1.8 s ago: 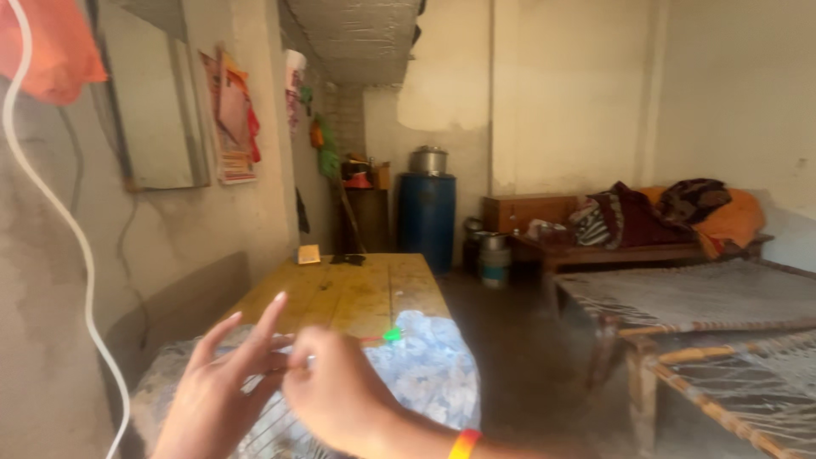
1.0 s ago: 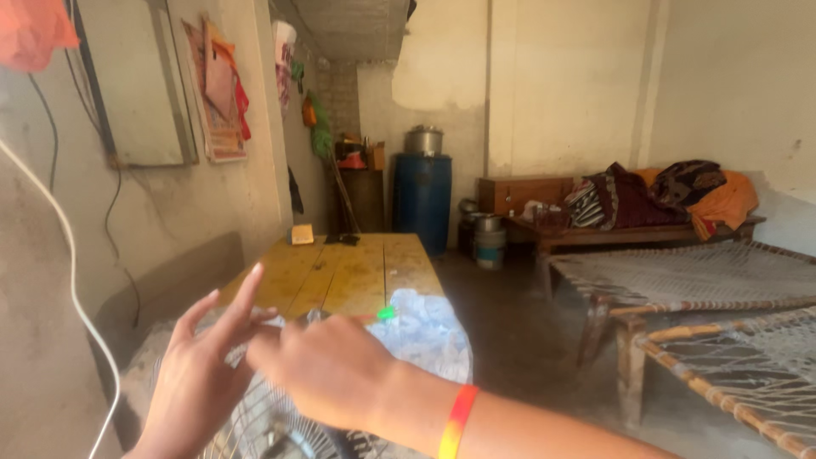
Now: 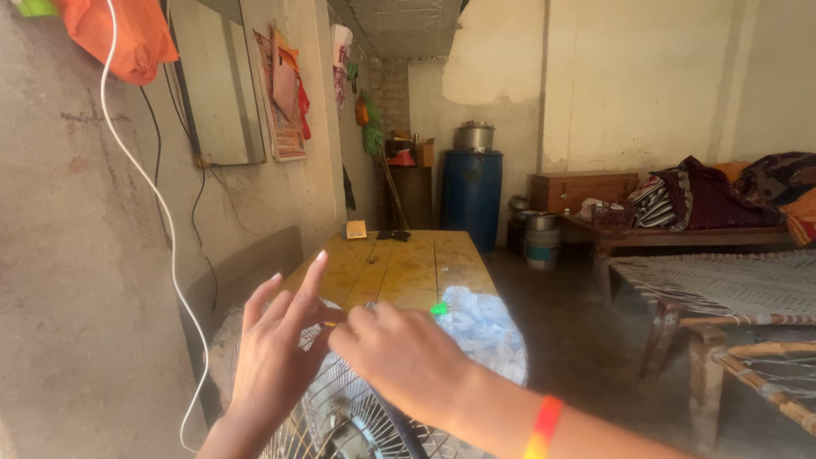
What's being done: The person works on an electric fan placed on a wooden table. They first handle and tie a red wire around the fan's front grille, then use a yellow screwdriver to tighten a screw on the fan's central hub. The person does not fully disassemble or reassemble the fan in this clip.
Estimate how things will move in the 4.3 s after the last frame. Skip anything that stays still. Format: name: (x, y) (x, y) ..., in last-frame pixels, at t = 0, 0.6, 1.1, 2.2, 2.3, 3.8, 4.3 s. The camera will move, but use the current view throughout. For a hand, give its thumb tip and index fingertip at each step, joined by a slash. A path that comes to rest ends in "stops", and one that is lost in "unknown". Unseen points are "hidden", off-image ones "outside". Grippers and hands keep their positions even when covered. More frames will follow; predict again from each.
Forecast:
yellow screwdriver: (331, 324) (343, 331) (354, 337) (348, 340) (347, 340) (373, 337) (367, 336)
left hand: (333, 328)/(322, 254) (330, 330)/(314, 249) (336, 330)/(329, 242) (294, 312)/(305, 304) (296, 312)/(307, 310) (350, 343)/(362, 327) (347, 345)/(364, 318)
right hand: (366, 353)/(355, 337) (352, 362)/(345, 341) (363, 357)/(360, 342) (369, 373)/(352, 360) (370, 374)/(350, 360) (363, 345)/(372, 339) (363, 345)/(367, 334)

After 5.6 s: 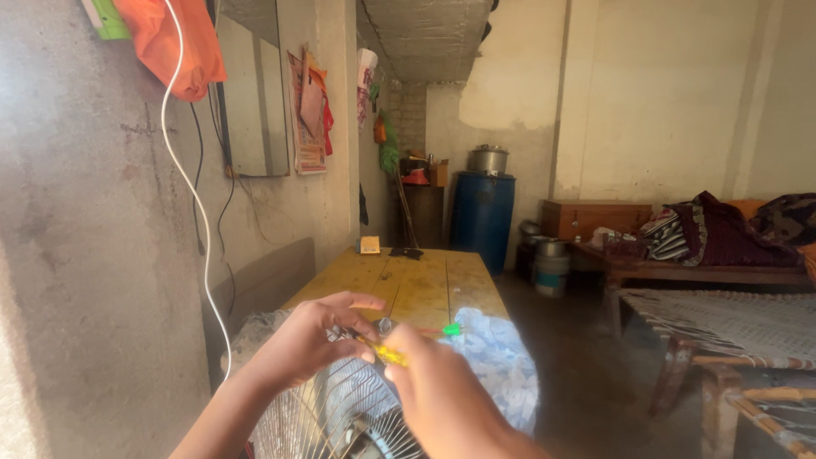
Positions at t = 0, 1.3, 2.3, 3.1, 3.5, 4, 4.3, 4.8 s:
yellow screwdriver: (386, 353) (396, 353) (397, 356) (403, 360) (407, 358) (362, 353) (383, 360) (488, 337)
right hand: (387, 374)/(396, 360) (399, 356)/(393, 332) (392, 369)/(385, 350) (397, 373)/(397, 358) (413, 372)/(412, 353) (393, 373)/(402, 351) (359, 365)/(368, 336) (474, 339)/(474, 335)

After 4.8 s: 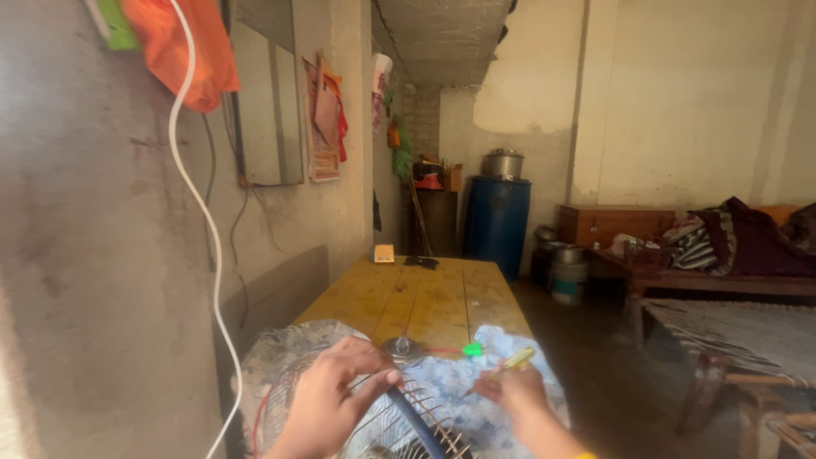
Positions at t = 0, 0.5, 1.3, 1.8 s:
yellow screwdriver: (513, 362) (507, 362) (509, 333) (518, 355)
left hand: (395, 377)/(394, 374) (396, 377)/(391, 380) (465, 339)/(462, 351) (479, 338)/(486, 339)
right hand: (498, 364)/(497, 360) (489, 371)/(486, 364) (504, 331)/(509, 329) (528, 368)/(529, 359)

